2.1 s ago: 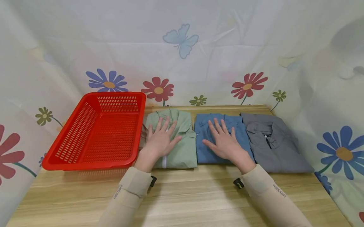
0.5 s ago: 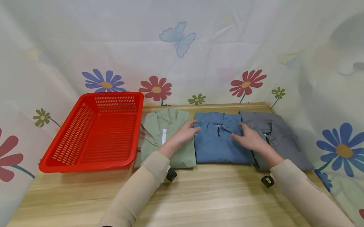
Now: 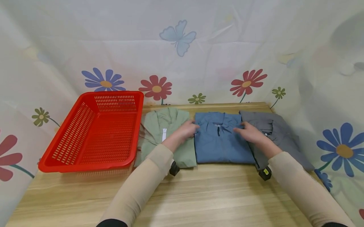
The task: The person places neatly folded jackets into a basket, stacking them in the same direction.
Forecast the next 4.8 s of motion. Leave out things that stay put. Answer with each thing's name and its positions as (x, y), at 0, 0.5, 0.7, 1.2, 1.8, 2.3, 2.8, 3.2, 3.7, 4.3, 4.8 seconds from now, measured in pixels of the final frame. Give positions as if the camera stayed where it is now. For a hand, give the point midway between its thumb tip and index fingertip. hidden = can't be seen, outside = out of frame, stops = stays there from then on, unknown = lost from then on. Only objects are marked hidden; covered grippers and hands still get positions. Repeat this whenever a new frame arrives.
folded blue jacket: (222, 137) (221, 136) (221, 137) (220, 138) (220, 138) (221, 140) (224, 140) (223, 132) (215, 126) (192, 122) (168, 123)
left hand: (194, 123) (194, 124) (193, 125) (192, 125) (191, 124) (194, 127) (197, 127) (195, 118) (186, 112) (162, 107) (140, 106)
right hand: (233, 125) (231, 126) (233, 125) (236, 125) (237, 128) (237, 129) (238, 125) (239, 116) (232, 107) (212, 104) (190, 104)

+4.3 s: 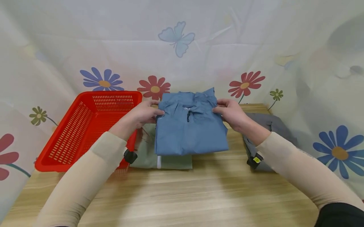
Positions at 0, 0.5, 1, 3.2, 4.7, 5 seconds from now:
folded blue jacket: (190, 123) (164, 124) (147, 125) hidden (102, 138) (102, 138)
folded light green jacket with white zipper: (156, 143) (156, 143) (156, 143) (156, 143) (172, 140) (178, 140)
left hand: (160, 108) (138, 107) (123, 106) unknown
right hand: (210, 105) (189, 105) (173, 107) (139, 115) (163, 134) unknown

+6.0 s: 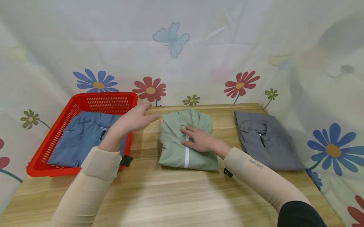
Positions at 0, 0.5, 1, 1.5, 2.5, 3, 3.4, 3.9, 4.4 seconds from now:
folded light green jacket with white zipper: (188, 139) (189, 139) (189, 139) (188, 139) (190, 141) (191, 143) (187, 139) (166, 132) (137, 128)
left hand: (153, 110) (162, 120) (164, 125) (165, 129) (163, 134) (165, 133) (160, 129) (138, 118) (112, 114)
right hand: (178, 135) (184, 135) (205, 126) (209, 134) (206, 134) (205, 133) (201, 128) (184, 119) (157, 115)

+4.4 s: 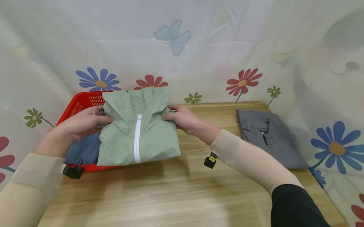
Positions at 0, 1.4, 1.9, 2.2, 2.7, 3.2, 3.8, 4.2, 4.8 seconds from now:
folded light green jacket with white zipper: (139, 126) (101, 131) (98, 133) stops
folded gray jacket: (268, 139) (268, 139) (268, 139) (268, 139) (268, 139) (267, 138) (262, 139) (254, 140) (232, 144)
left hand: (114, 113) (83, 119) unknown
right hand: (159, 113) (130, 115) (150, 111) (167, 117) (218, 121) (270, 129) (264, 131) (255, 131) (235, 133)

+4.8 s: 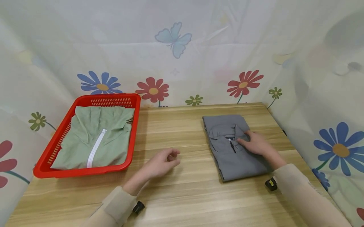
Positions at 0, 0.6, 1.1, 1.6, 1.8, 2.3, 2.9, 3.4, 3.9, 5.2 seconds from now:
folded gray jacket: (234, 146) (209, 150) (201, 150) (199, 149) (199, 149) (199, 150) (199, 149) (198, 149) (198, 149) (189, 142)
left hand: (177, 155) (175, 148) (172, 145) (170, 140) (171, 139) (172, 136) (172, 136) (172, 136) (172, 135) (159, 125)
right hand: (236, 135) (216, 138) (211, 138) (216, 136) (215, 136) (214, 136) (214, 136) (213, 135) (213, 133) (204, 124)

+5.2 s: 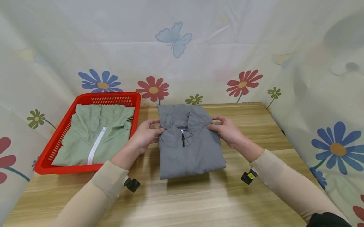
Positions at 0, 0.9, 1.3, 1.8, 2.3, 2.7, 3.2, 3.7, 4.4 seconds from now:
folded gray jacket: (188, 140) (186, 137) (180, 134) (173, 133) (169, 130) (163, 130) (156, 129) (146, 128) hidden
left hand: (159, 124) (157, 120) (151, 117) (145, 115) (142, 113) (138, 113) (132, 111) (123, 110) unknown
right hand: (204, 123) (203, 119) (197, 116) (190, 114) (187, 112) (183, 111) (175, 110) (167, 109) unknown

